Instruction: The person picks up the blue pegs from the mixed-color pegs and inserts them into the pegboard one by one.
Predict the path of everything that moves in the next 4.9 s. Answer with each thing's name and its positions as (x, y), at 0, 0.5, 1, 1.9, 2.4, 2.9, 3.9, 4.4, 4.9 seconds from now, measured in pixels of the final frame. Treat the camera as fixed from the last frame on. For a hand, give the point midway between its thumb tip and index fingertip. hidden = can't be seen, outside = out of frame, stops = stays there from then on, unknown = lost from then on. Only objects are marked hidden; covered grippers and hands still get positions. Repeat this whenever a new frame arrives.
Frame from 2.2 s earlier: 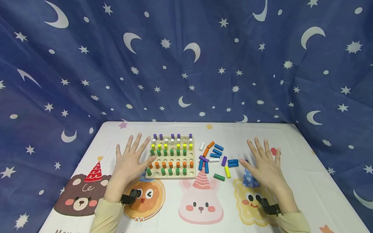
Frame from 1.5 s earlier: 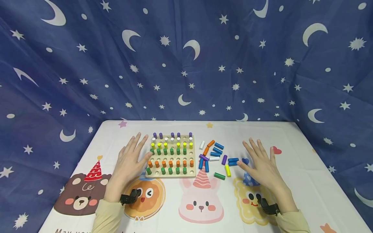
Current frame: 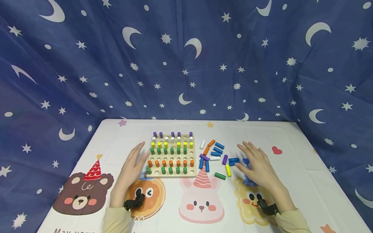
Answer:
left hand: (145, 147) (144, 150) (146, 154) (147, 159) stops
right hand: (236, 155) (234, 158) (231, 160) (229, 165) (230, 165) (229, 164) (230, 164) (229, 163) (227, 161)

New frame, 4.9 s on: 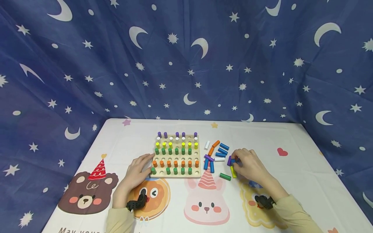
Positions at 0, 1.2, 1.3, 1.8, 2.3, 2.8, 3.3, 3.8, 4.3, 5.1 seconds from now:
blue cylindrical peg: (234, 161) (219, 156) (216, 155) (204, 153) (195, 152) (185, 150) (174, 150) (166, 151) (159, 154) (156, 156)
right hand: (233, 162) (217, 157) (214, 156) (203, 153) (194, 152) (184, 150) (173, 150) (165, 151) (159, 154) (155, 155)

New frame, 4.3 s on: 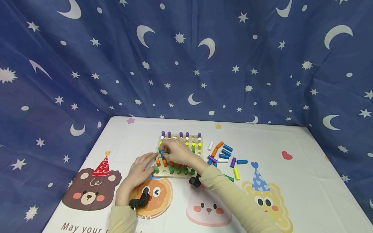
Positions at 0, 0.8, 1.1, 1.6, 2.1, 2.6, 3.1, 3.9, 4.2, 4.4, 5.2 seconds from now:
right hand: (162, 153) (159, 155) (158, 155) (158, 155) (160, 153) (166, 151) (178, 151) (210, 156) (220, 157) (226, 158) (238, 160)

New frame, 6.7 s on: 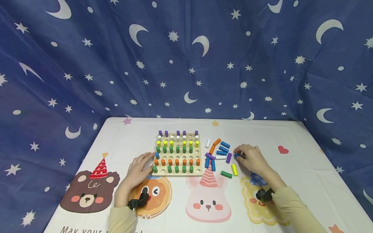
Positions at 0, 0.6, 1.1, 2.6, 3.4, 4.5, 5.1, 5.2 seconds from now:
blue cylindrical peg: (237, 155) (232, 152) (225, 152) (203, 151) (189, 148) (167, 149) (164, 152) (164, 152)
right hand: (234, 155) (229, 153) (223, 152) (201, 151) (187, 149) (167, 149) (164, 152) (163, 152)

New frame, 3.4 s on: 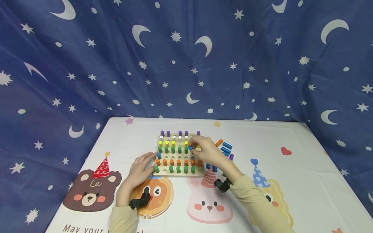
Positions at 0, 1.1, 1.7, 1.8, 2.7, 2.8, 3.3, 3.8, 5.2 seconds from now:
blue cylindrical peg: (191, 148) (169, 150) (166, 152) (166, 152) (165, 154) stops
right hand: (189, 149) (168, 150) (165, 152) (165, 152) (163, 153) (163, 154) (164, 154) stops

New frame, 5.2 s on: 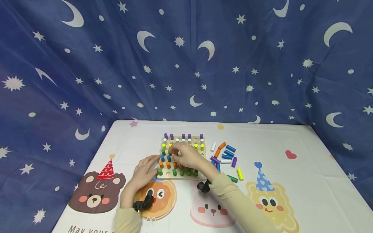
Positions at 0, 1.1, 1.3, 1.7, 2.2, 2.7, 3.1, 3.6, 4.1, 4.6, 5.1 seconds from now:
right hand: (170, 155) (187, 160) (193, 160) (203, 164) (214, 165) stops

